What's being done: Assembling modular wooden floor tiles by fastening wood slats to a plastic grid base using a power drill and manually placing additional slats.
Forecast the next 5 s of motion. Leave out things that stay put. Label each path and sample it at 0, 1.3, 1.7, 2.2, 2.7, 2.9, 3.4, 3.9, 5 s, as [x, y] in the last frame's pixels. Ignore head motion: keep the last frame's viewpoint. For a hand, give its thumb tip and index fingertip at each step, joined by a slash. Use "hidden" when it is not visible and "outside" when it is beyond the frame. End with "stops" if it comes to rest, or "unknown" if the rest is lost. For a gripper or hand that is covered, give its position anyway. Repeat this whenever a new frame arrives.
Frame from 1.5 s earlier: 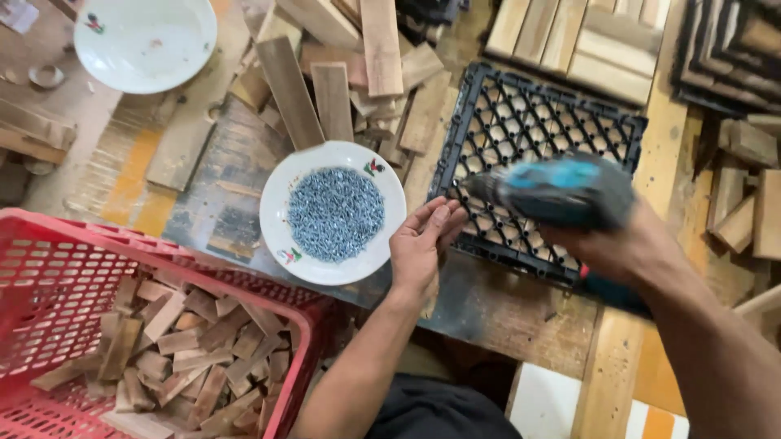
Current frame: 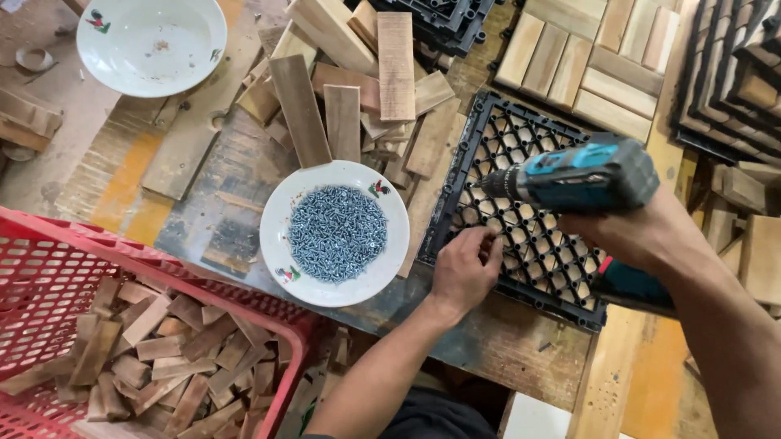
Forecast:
teal and black cordless drill: [578, 178] [558, 195] [628, 290] [630, 309] [644, 310] [644, 311] [636, 220] [577, 130] [666, 289]
left hand: [502, 240]/[496, 235] [360, 231]/[353, 228] [346, 213]/[349, 212] [379, 213]/[384, 205] [478, 217]/[493, 219] [487, 216]/[501, 224] [499, 215]/[515, 216] [521, 240]/[524, 244] [491, 221]/[495, 218]
right hand: [563, 225]/[562, 182] [535, 247]/[551, 221] [591, 318]/[603, 262] [586, 330]/[601, 293] [590, 326]/[602, 305] [591, 323]/[606, 285] [598, 257]/[613, 211] [562, 185]/[563, 160] [611, 310]/[634, 275]

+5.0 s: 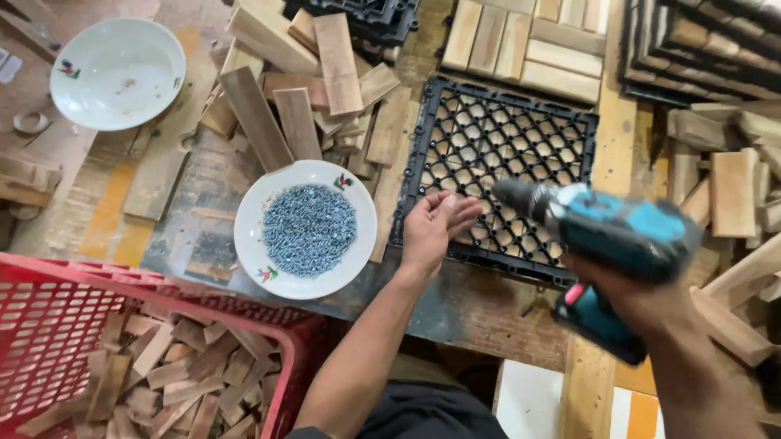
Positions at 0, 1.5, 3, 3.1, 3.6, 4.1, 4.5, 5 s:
teal and black cordless drill: [614, 232] [595, 202] [584, 185] [612, 223] [612, 248] [606, 116] [578, 93] [563, 96]
left hand: [452, 198]/[457, 196] [460, 188]/[467, 191] [433, 172]/[437, 167] [448, 169]/[459, 165] [477, 182]/[490, 183] [522, 201]/[467, 145] [517, 197]/[464, 143] [324, 247]/[293, 215]
right hand: [567, 261]/[585, 225] [558, 242]/[574, 189] [552, 228]/[625, 152] [563, 251]/[577, 221] [585, 263]/[594, 230] [588, 166]/[604, 168] [573, 146]/[567, 116] [575, 144]/[567, 126]

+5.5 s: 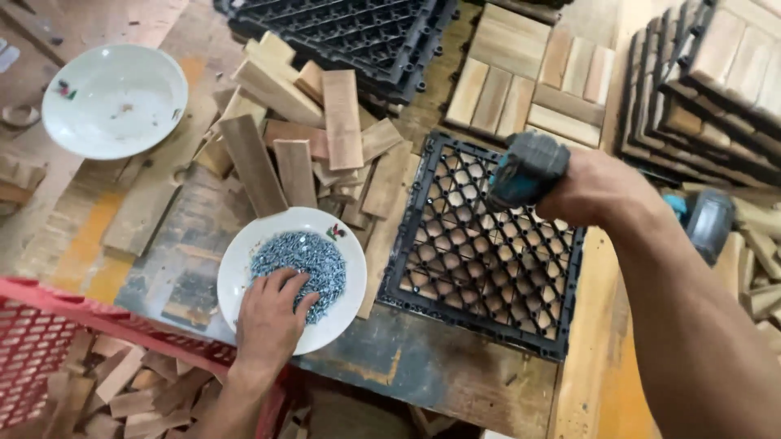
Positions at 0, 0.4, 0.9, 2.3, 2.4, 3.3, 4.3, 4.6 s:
teal and black cordless drill: [530, 171] [531, 167] [523, 175] [598, 267] [621, 321] [649, 317] [601, 205] [595, 225]
handful of small silver screws: hidden hidden [288, 287] [442, 276] [458, 272] [498, 267] [468, 264] [465, 261]
left hand: [315, 296]/[306, 277] [312, 289]/[309, 278] [283, 273]/[298, 267] [453, 252]/[461, 243] [475, 244]/[482, 244] [519, 238]/[518, 252] [484, 234]/[487, 240] [477, 237]/[485, 234]
right hand: [549, 212]/[541, 192] [565, 198]/[551, 181] [542, 214]/[540, 199] [568, 307]/[627, 239] [571, 340]/[597, 290] [616, 343]/[624, 314] [603, 252]/[601, 241] [595, 269]/[598, 248]

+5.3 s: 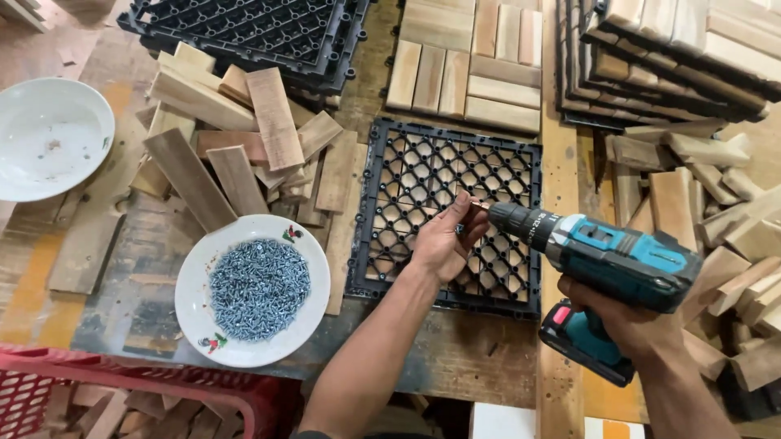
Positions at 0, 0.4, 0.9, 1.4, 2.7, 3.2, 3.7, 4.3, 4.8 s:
teal and black cordless drill: [613, 260] [608, 191] [551, 134] [520, 108] [624, 352] [634, 239] [585, 202] [600, 231] [602, 285]
handful of small silver screws: [459, 228] [458, 221] [452, 217] [445, 213] [488, 280] hidden hidden hidden [455, 239]
left hand: [465, 196]/[473, 202] [463, 197]/[482, 207] [490, 236]/[482, 254] [443, 212]/[452, 199] [501, 246]/[502, 257] [467, 238]/[474, 230] [469, 233]/[470, 223] [460, 209]/[462, 214] [461, 204]/[466, 216]
right hand: [564, 283]/[576, 278] [580, 230]/[589, 199] [543, 182]/[545, 167] [532, 156]/[524, 142] [585, 363]/[597, 337] [610, 285]/[619, 270] [590, 250]/[583, 229] [583, 279]/[606, 211] [553, 302]/[570, 286]

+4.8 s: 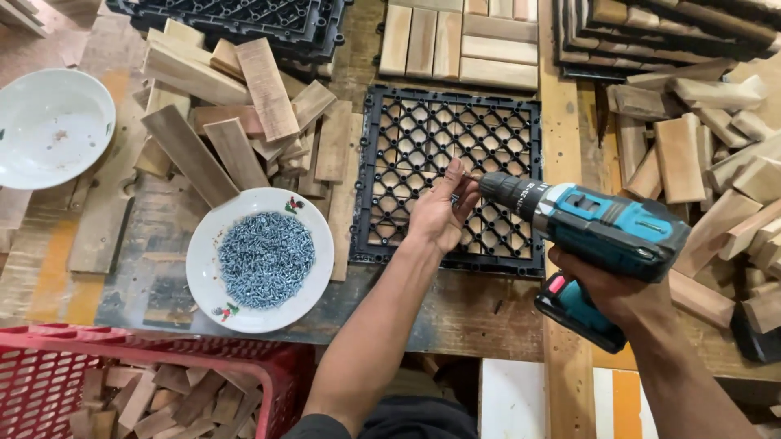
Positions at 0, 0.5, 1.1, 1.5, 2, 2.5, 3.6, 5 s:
teal and black cordless drill: [602, 229] [599, 207] [568, 157] [560, 136] [604, 225] [575, 237] [557, 262] [479, 122]
handful of small silver screws: [454, 199] [452, 212] [417, 216] [413, 217] [418, 223] [419, 222] [415, 229] hidden
left hand: [458, 163]/[464, 176] [460, 170]/[475, 194] [427, 194]/[433, 187] [428, 186]/[434, 185] [427, 185]/[440, 188] [426, 184]/[436, 196] [422, 193]/[433, 197] [392, 210]/[393, 191]
right hand: [553, 251]/[570, 234] [575, 241]/[578, 201] [562, 206]/[562, 183] [561, 186]/[569, 177] [557, 259]/[574, 219] [549, 278]/[555, 225] [546, 265]/[531, 207] [491, 173]/[475, 149]

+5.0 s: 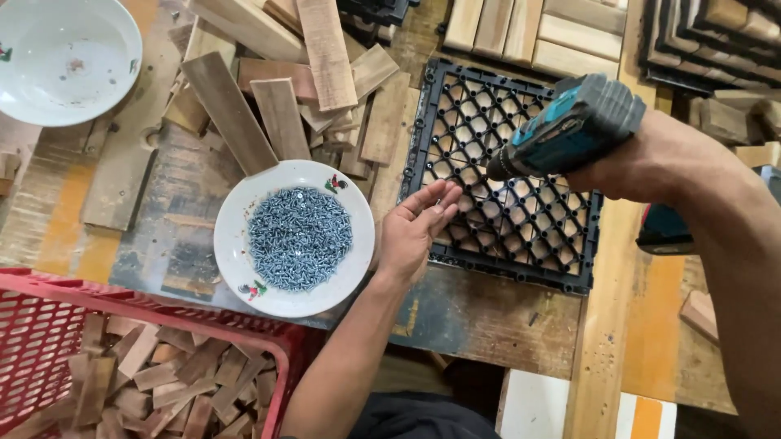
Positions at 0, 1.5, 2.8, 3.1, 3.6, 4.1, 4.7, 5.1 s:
teal and black cordless drill: [571, 128] [607, 315] [557, 179] [601, 192] [601, 196] [606, 197] [577, 187] [560, 170]
left hand: [443, 207]/[445, 184] [470, 203]/[474, 211] [423, 220]/[425, 194] [442, 201]/[459, 211] [489, 208]/[480, 195] [486, 210]/[478, 196] [484, 208]/[476, 197] [438, 202]/[448, 193]
right hand: [575, 189]/[557, 157] [587, 322]/[600, 263] [559, 230]/[558, 201] [583, 244]/[580, 212] [583, 248]/[579, 208] [581, 245]/[585, 222] [575, 229]/[572, 200] [566, 221]/[553, 173]

